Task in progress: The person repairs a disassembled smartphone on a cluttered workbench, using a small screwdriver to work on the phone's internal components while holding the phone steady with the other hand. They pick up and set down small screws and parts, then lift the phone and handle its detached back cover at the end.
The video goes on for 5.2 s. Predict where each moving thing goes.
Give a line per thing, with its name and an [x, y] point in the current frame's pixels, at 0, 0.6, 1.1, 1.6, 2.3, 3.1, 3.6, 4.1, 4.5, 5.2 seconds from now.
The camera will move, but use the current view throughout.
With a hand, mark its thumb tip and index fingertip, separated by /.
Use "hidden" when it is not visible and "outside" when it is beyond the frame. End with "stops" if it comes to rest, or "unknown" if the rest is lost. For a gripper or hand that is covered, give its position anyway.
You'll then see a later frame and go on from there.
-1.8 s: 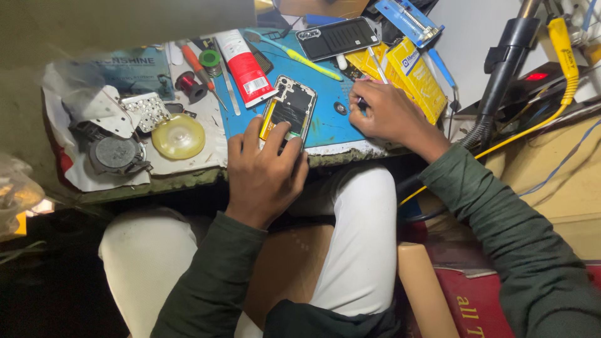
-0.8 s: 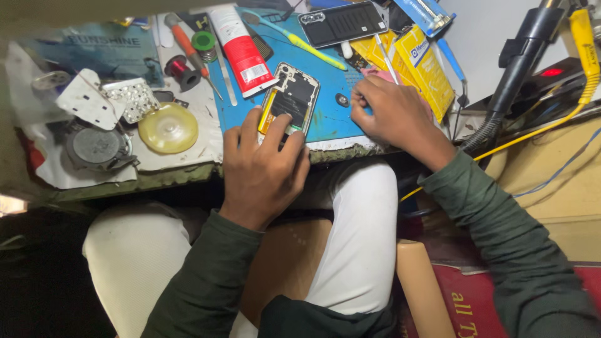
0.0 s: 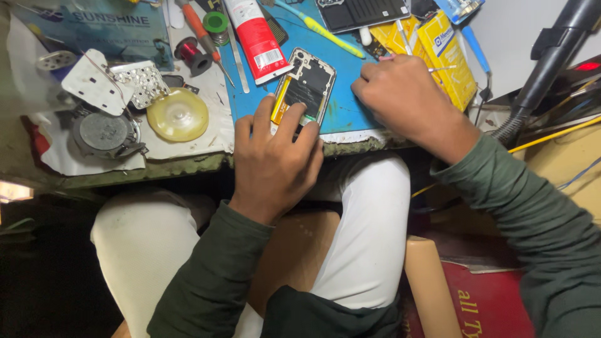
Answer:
right hand: [373, 93]/[369, 91] [363, 94]/[366, 85] [361, 97]/[353, 91] [363, 91]/[357, 85] [358, 118]/[363, 107] [359, 95]/[355, 87] [369, 75]/[369, 68] [363, 112]/[374, 102] [359, 99]/[354, 91] [379, 67]/[379, 59]

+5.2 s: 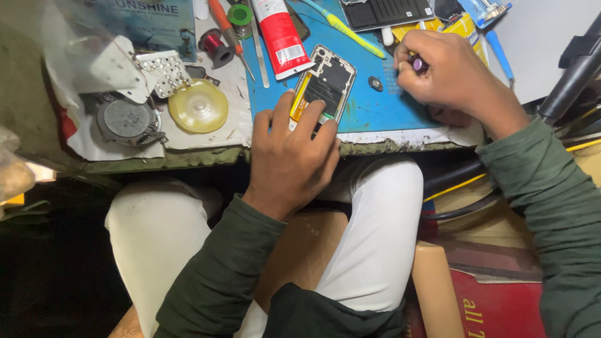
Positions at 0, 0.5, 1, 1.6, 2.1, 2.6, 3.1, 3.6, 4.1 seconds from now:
purple precision screwdriver: [417, 64] hidden hidden [402, 93] [406, 80] [416, 69] [425, 58] [421, 61] [423, 65]
small dark oval metal part: [376, 84] [377, 85] [373, 82] [372, 83] [373, 83] [381, 76] [385, 71] stops
right hand: [402, 68]/[403, 60] [380, 85]/[375, 79] [379, 83]/[381, 73] [385, 100]/[382, 88] [380, 91]/[374, 76] [388, 74]/[376, 64] [392, 67]/[390, 60] [394, 70]/[383, 59] [396, 74]/[390, 66]

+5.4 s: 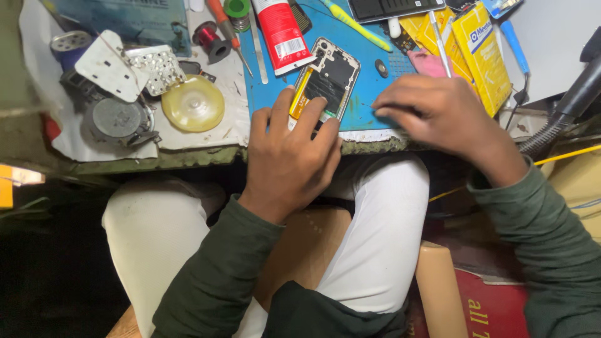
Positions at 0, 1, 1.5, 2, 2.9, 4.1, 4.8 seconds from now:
purple precision screwdriver: hidden [432, 153] [426, 97] [423, 98] [415, 63] [411, 51] [412, 47]
opened smartphone without back cover: [325, 82] [341, 87] [359, 68] [353, 65] [349, 65] [358, 73] [357, 77]
left hand: [335, 140]/[330, 123] [387, 179]/[408, 157] [358, 126]/[354, 101] [346, 122]/[349, 99] [341, 126]/[342, 104] [343, 135]/[348, 108] [344, 137]/[349, 112]
right hand: [380, 114]/[380, 103] [411, 166]/[442, 128] [413, 96]/[449, 76] [411, 99]/[445, 81] [402, 59]/[433, 40] [395, 65]/[424, 16] [385, 65]/[420, 5]

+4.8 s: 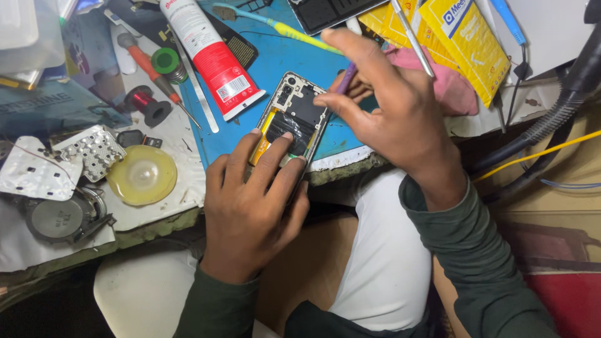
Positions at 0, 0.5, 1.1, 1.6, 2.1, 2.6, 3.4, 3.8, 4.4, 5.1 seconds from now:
purple precision screwdriver: [346, 80] [349, 75] [344, 83] [342, 85] [335, 92] [342, 88] [384, 72] [383, 97] [375, 111] [384, 101]
right hand: [324, 101]/[337, 36] [327, 96]/[343, 36] [325, 101]/[326, 43] [316, 117]/[329, 52] [311, 104]/[324, 58] [326, 105]/[334, 59] [360, 83]/[398, 27] [358, 105]/[403, 58] [352, 125]/[389, 77] [361, 108]/[404, 57]

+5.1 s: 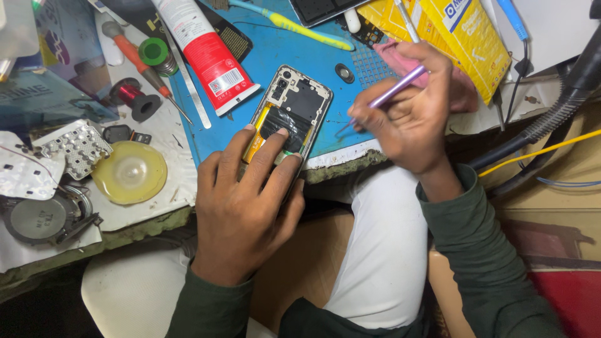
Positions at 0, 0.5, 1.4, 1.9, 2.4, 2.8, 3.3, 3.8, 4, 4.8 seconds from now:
purple precision screwdriver: [383, 98] [377, 56] [376, 56] [380, 58] [369, 91] [354, 101] [365, 91] [347, 52] [356, 58] [350, 55]
right hand: [359, 104]/[405, 51] [351, 59]/[396, 17] [351, 58]/[394, 17] [352, 63]/[400, 20] [342, 91]/[384, 65] [336, 101]/[371, 88] [345, 92]/[382, 65] [320, 71]/[337, 5] [327, 71]/[351, 10] [319, 84]/[342, 19]

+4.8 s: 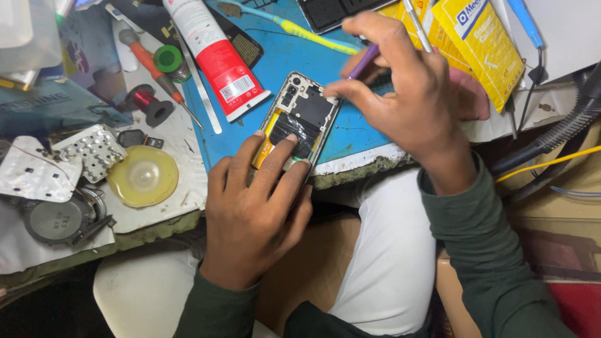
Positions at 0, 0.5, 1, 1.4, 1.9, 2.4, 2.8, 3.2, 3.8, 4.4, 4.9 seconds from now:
purple precision screwdriver: [361, 65] [351, 63] [359, 65] [413, 87] [409, 85] [349, 84] [345, 84] [347, 87] [346, 87] [333, 89] [307, 86]
opened smartphone without back cover: [297, 124] [295, 125] [295, 125] [300, 127] [298, 128] [292, 127] [290, 129] [289, 129] [289, 131] [292, 130] [285, 137]
right hand: [329, 93]/[353, 30] [319, 89]/[337, 19] [331, 82]/[353, 31] [382, 91]/[433, 50] [378, 89]/[431, 43] [325, 94]/[368, 42] [321, 94]/[360, 44] [322, 97]/[363, 48] [324, 93]/[363, 46] [310, 105]/[330, 54] [283, 106]/[284, 46]

